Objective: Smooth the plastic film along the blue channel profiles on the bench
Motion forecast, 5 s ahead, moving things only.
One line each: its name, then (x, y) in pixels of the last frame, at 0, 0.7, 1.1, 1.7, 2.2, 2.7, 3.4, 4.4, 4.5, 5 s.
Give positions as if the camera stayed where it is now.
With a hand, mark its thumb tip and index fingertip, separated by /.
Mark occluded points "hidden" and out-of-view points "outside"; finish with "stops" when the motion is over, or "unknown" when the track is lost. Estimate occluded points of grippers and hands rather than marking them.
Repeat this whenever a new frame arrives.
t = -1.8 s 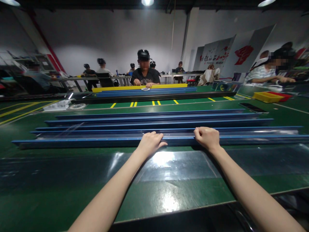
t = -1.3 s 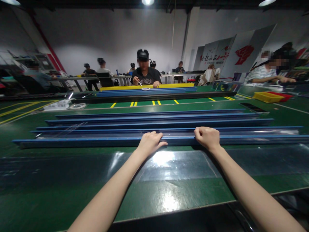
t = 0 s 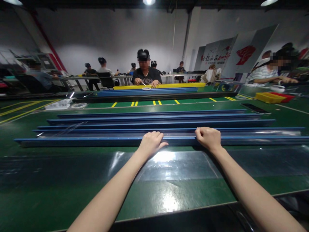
long blue channel profile lined with clear film: (166, 138) (166, 138) (166, 138) (166, 138) (171, 138) (180, 138) stops
right hand: (197, 129)/(200, 136) (197, 129)/(199, 136) (195, 130)/(199, 137) (181, 130)/(184, 136) (187, 130)/(190, 135) (197, 130)/(199, 135) (190, 132)/(194, 138) (187, 130)/(190, 138) stops

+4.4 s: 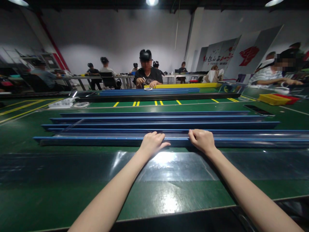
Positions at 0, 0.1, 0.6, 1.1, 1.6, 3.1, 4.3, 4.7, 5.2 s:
long blue channel profile lined with clear film: (182, 139) (182, 139) (182, 139) (182, 139) (182, 139) (183, 138) (192, 139) stops
right hand: (189, 131)/(192, 139) (189, 131)/(192, 138) (189, 131)/(192, 138) (189, 131)/(192, 138) (189, 131)/(193, 138) (190, 131)/(192, 138) (201, 130)/(203, 137) stops

